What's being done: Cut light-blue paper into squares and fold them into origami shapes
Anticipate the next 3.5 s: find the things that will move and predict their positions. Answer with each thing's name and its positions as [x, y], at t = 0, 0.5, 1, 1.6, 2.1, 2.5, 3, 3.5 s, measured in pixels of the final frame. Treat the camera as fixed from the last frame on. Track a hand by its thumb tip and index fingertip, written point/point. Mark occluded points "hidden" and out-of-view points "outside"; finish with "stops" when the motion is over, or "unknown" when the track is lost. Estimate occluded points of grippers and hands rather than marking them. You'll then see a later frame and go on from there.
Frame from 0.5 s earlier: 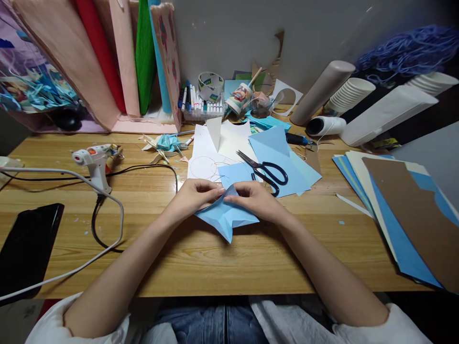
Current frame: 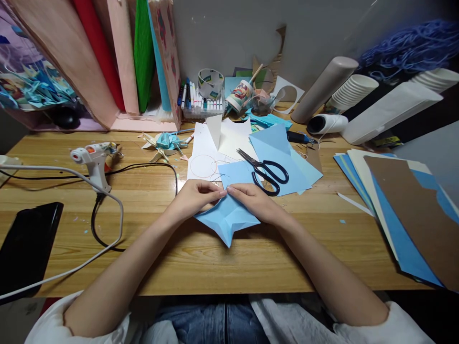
right hand: [227, 188]/[238, 201] [227, 188]/[237, 202] [228, 186]/[238, 200] [227, 188]/[226, 192] stops

